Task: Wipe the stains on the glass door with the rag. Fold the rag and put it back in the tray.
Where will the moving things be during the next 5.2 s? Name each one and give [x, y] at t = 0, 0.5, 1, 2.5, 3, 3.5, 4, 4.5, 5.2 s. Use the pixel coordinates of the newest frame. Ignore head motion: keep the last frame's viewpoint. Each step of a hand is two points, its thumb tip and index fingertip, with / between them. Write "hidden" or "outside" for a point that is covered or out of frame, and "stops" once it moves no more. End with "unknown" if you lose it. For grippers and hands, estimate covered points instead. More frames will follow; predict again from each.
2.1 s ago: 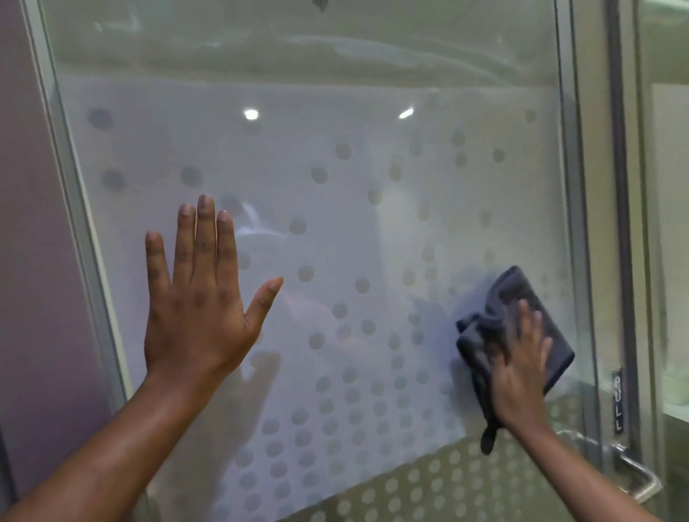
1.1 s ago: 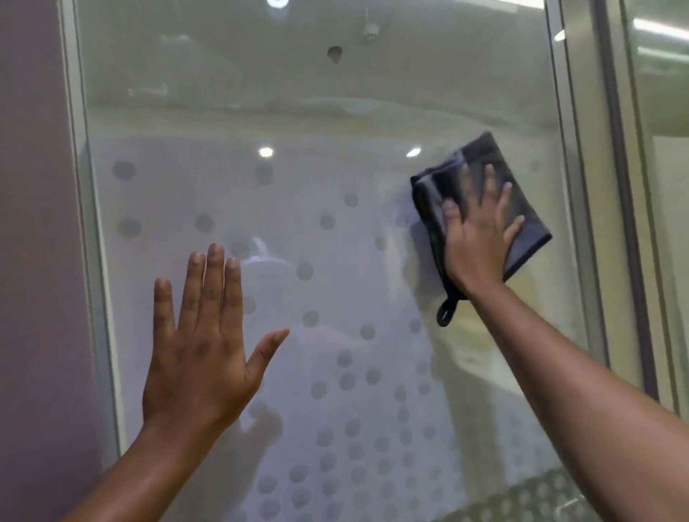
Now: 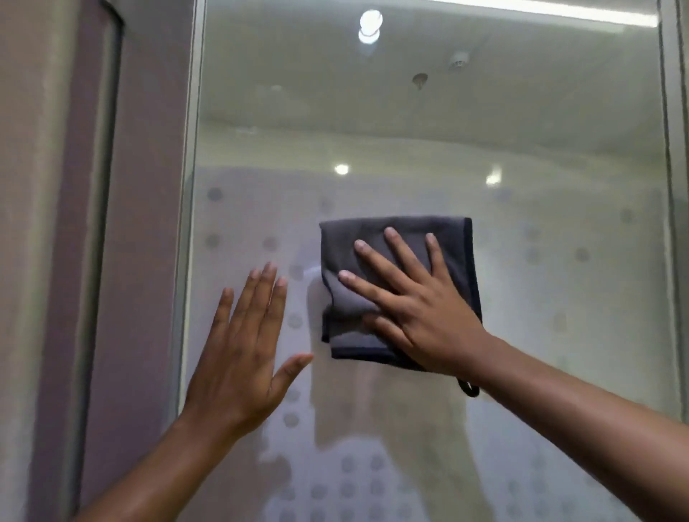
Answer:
gray rag with black trim: [401, 293] [304, 213] [256, 233] outside outside hidden hidden hidden outside
left hand: [308, 343]/[279, 277] [191, 314]/[171, 255] [178, 319]/[168, 254] outside outside outside unknown
right hand: [370, 312]/[349, 270] [270, 223]/[263, 181] [244, 242]/[233, 198] outside unknown

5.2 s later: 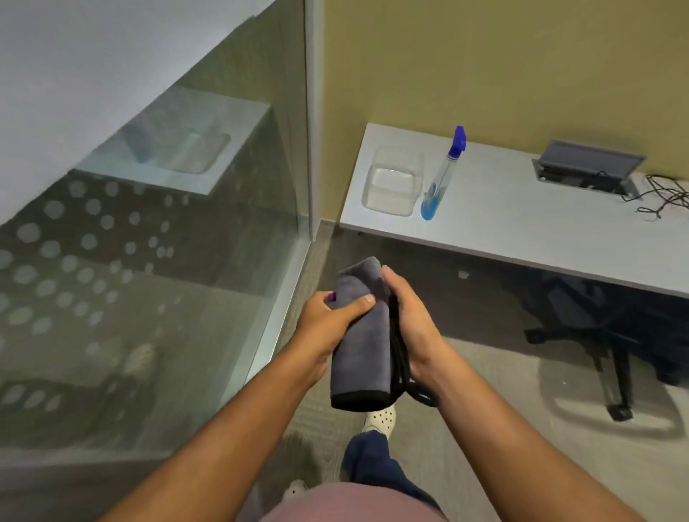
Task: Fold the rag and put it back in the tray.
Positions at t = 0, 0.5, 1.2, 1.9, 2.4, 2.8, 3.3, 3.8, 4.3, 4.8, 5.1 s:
gray rag with black trim: [366, 339] [439, 218] [425, 143] [403, 96] [405, 118] [402, 130] [404, 134] stops
clear spray bottle with blue trigger: [442, 179] [442, 179] [442, 179] [442, 179] [442, 179] [442, 179] [442, 179] [442, 178] [449, 153] [403, 151] [397, 166]
left hand: [373, 296]/[349, 294] [426, 242]/[417, 242] [408, 162]/[408, 163] [381, 104]/[378, 96] [381, 123]/[379, 127] [381, 132]/[377, 137] [385, 142]/[376, 143] [363, 164]/[370, 167] [370, 178]/[366, 185] [369, 179]/[364, 188] [368, 181]/[364, 191]
right hand: [378, 269]/[349, 288] [437, 196]/[432, 198] [423, 158]/[419, 162] [417, 123]/[416, 122] [413, 144]/[411, 142] [409, 152]/[407, 152] [411, 144]/[404, 145] [450, 180]/[431, 169] [450, 157]/[443, 148] [404, 156]/[406, 150] [396, 168]/[396, 162]

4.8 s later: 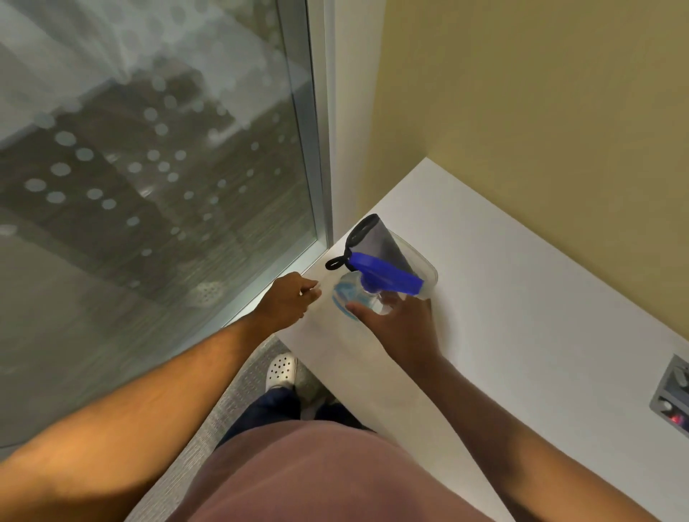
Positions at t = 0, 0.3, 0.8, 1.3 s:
clear spray bottle with blue trigger: [364, 288] [357, 295] [351, 300] [350, 302]
right hand: [350, 305]/[375, 285] [346, 303]/[365, 283] [338, 308]/[359, 286] [336, 312]/[359, 288]

